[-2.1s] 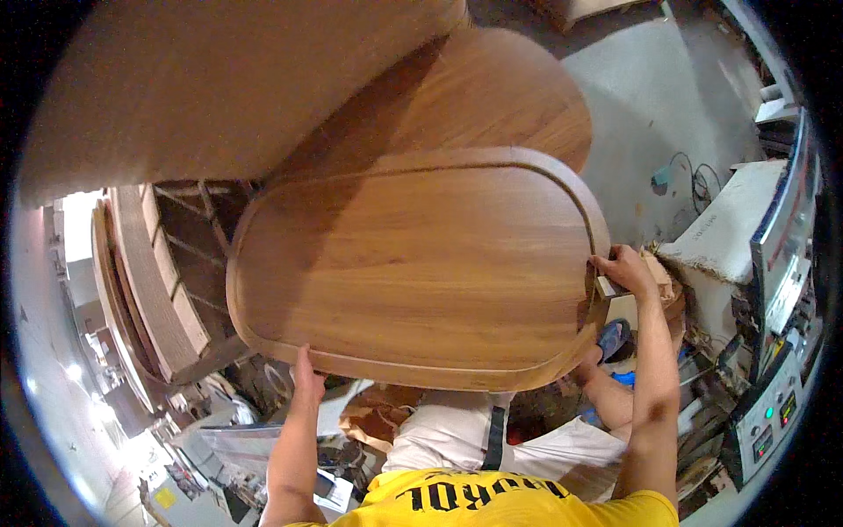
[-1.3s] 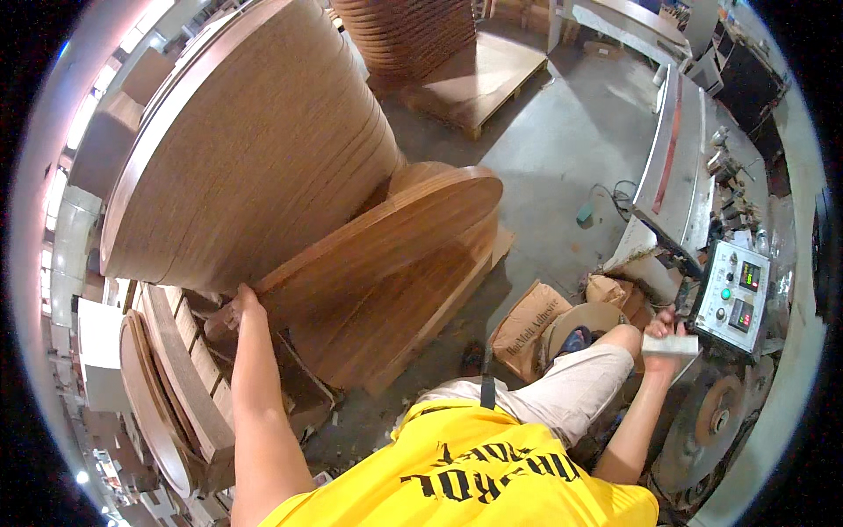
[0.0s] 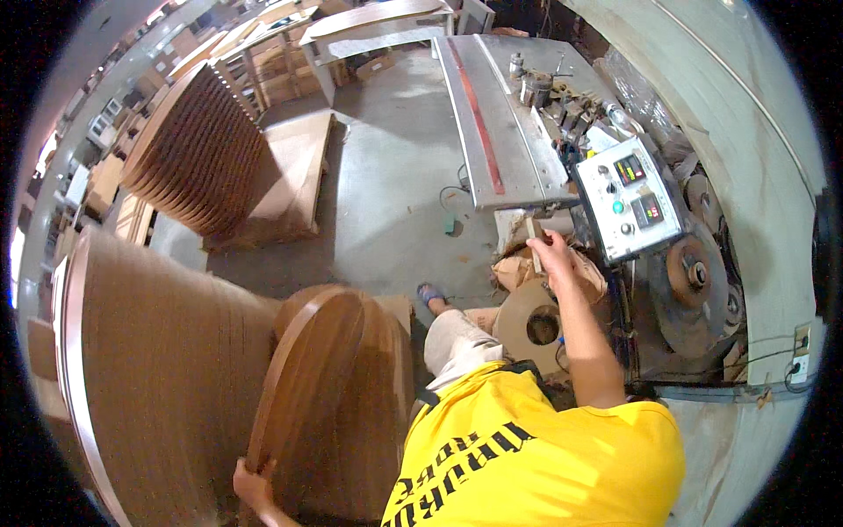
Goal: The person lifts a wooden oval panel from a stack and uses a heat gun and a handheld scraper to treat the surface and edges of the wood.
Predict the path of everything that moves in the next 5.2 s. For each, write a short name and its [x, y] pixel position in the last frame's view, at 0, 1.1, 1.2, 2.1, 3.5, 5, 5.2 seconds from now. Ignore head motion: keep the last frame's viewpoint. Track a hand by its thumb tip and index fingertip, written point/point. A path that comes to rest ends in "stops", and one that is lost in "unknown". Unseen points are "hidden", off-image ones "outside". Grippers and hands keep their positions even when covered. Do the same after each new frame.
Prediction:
oval wooden panel with raised rim: [303, 382] [312, 419] [309, 411] [315, 391] [305, 302] outside outside
small pale scraper block: [535, 244] [540, 197] [526, 191] [397, 341] hidden hidden [385, 320]
left hand: [275, 463]/[253, 465] [258, 486]/[240, 486] [252, 477]/[236, 476] [260, 468]/[234, 462] [252, 440]/[251, 429] outside outside
right hand: [532, 238]/[538, 233] [535, 193]/[555, 190] [517, 191]/[538, 185] [394, 341]/[407, 332] [338, 235]/[332, 218] outside outside

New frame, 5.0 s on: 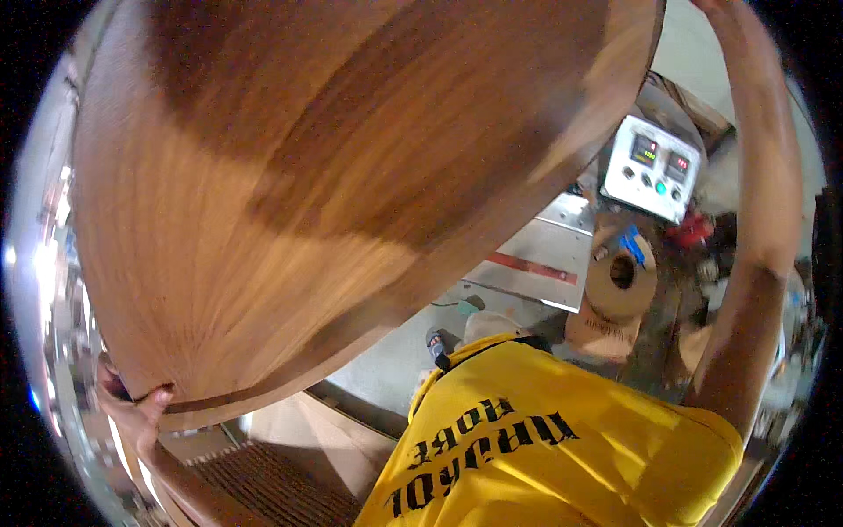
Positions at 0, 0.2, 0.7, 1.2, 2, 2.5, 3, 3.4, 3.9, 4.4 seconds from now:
oval wooden panel with raised rim: [342, 184] [434, 184] [510, 169] [506, 169] [509, 184] [503, 193] [533, 181] [521, 171] [544, 195] [527, 157]
left hand: [168, 384]/[128, 360] [173, 277]/[141, 252] [283, 162]/[248, 124] [339, 134]/[314, 95] [400, 128]/[397, 72] [586, 154]/[586, 102] [601, 110]/[575, 66] [547, 111]/[517, 54] [542, 97]/[534, 41] [396, 71]/[395, 12]
right hand: outside [696, 26]/outside [724, 226]/[730, 193] [724, 254]/[741, 224] [706, 326]/[733, 314] [586, 412]/[599, 404] [575, 411]/[583, 404] [552, 398]/[560, 394] [515, 402]/[524, 399] [581, 332]/[581, 337]

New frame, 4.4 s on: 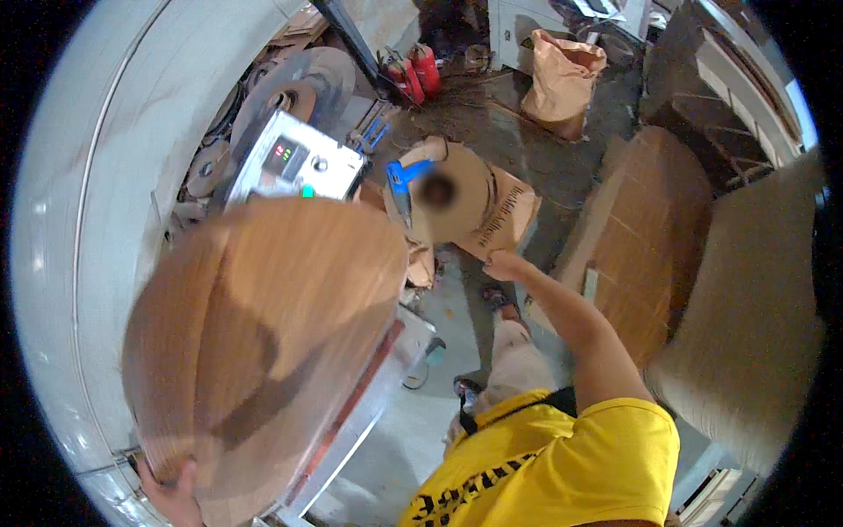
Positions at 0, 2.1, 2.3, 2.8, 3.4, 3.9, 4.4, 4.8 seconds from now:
oval wooden panel with raised rim: [263, 343] [235, 480] [238, 480] [237, 480] [236, 479] [231, 479] stops
blue heat gun: [400, 178] hidden hidden outside outside outside stops
left hand: [185, 470]/[141, 452] [214, 463]/[163, 440] [204, 460]/[164, 437] [182, 453]/[152, 428] [171, 458]/[148, 433] [163, 455]/[145, 433] [158, 451]/[140, 427] [157, 454]/[138, 429]

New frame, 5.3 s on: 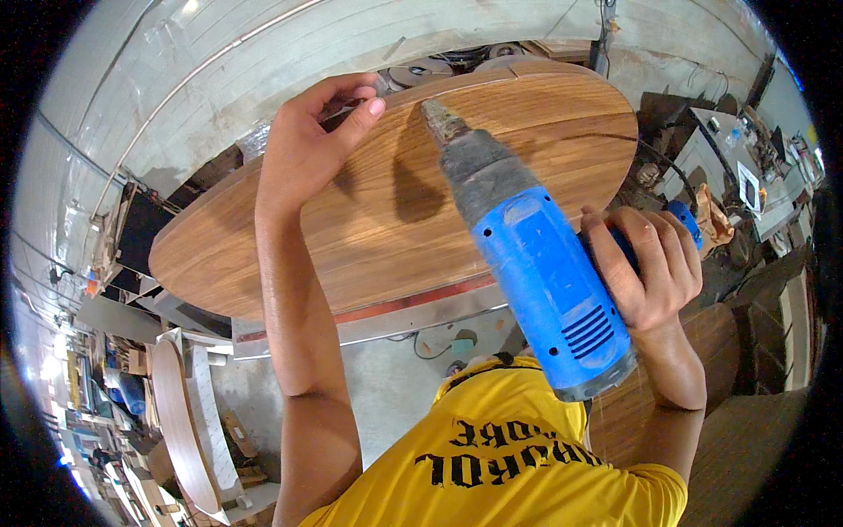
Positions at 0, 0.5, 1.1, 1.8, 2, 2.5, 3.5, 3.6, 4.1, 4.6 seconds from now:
oval wooden panel with raised rim: [390, 198] [390, 197] [397, 195] [410, 190] [413, 189] [413, 190] [408, 197] [406, 198] [404, 196] [411, 189]
blue heat gun: [529, 250] [524, 252] [543, 251] [579, 243] [581, 243] [585, 245] [559, 257] [550, 260] [536, 262] [571, 244]
left hand: [380, 103]/[369, 82] [376, 107]/[366, 87] [373, 107]/[365, 87] [371, 113]/[366, 91] [371, 115]/[365, 91] [370, 114]/[366, 90] [376, 122]/[369, 96] [375, 123]/[369, 97] [377, 120]/[368, 96] [369, 114]/[366, 91]
right hand: [606, 226]/[595, 215] [597, 231]/[587, 217] [610, 233]/[604, 222] [632, 238]/[636, 221] [634, 238]/[639, 221] [638, 241]/[640, 221] [615, 248]/[619, 231] [610, 248]/[613, 231] [601, 251]/[601, 232] [625, 244]/[628, 222]

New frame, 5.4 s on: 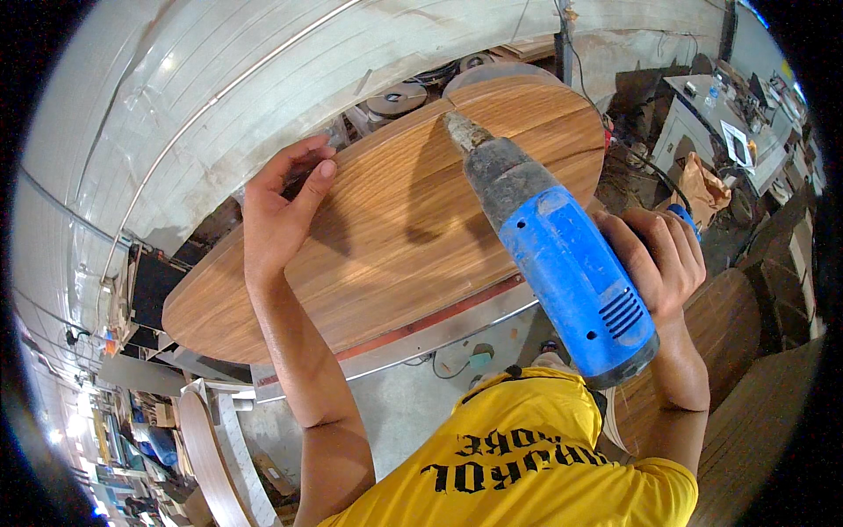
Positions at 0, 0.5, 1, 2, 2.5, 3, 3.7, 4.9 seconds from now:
oval wooden panel with raised rim: [386, 224] [385, 225] [386, 228] [372, 248] [370, 246] [381, 239] [393, 236] [378, 246]
blue heat gun: [556, 248] [556, 251] [546, 257] [397, 52] [361, 61] [419, 37] [452, 27] [368, 46]
left hand: [329, 164]/[325, 139] [328, 165]/[324, 141] [328, 169]/[324, 144] [311, 158]/[309, 130] [309, 161]/[306, 137] [307, 160]/[311, 135] [313, 165]/[312, 137] [304, 166]/[310, 141]
right hand: [613, 246]/[609, 215] [610, 244]/[608, 218] [601, 248]/[600, 224] [458, 18]/outside [403, 27]/outside [473, 9]/outside outside [403, 14]/outside

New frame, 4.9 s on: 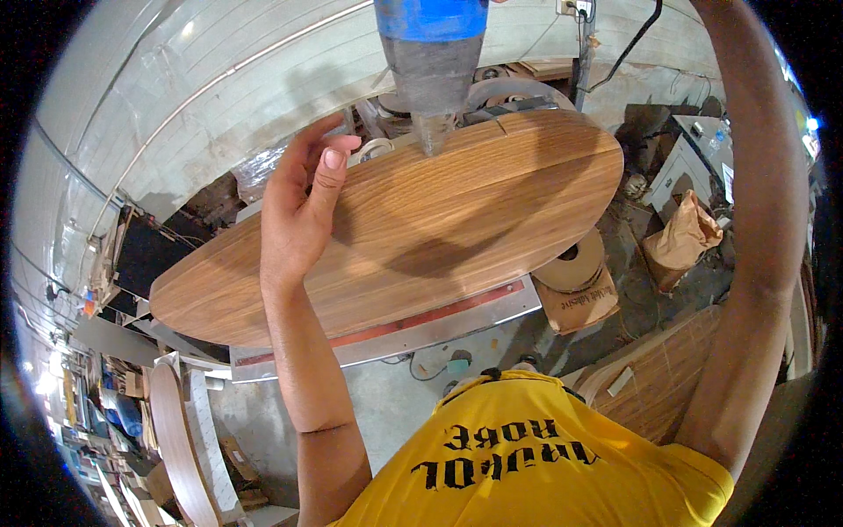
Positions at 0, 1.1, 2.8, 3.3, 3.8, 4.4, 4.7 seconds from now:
oval wooden panel with raised rim: [395, 235] [402, 232] [415, 234] [439, 219] [379, 186] [400, 228] [370, 241]
small pale scraper block: [622, 381] [622, 381] [622, 381] [622, 381] [612, 379] [640, 188] [405, 176]
blue heat gun: [432, 40] [494, 29] [338, 91] [289, 92] [302, 91] [322, 89] [320, 88]
left hand: [337, 143]/[341, 121] [371, 109]/[365, 105] [375, 126]/[347, 84] [291, 121]/[279, 100] [205, 130]/[192, 122] [363, 123]/[321, 87] [361, 114]/[314, 77]
right hand: [476, 19]/outside [543, 32]/outside [388, 68]/[381, 54] [709, 187]/[723, 176] [583, 386]/[596, 387] [650, 255]/[663, 203] [432, 230]/[406, 170]

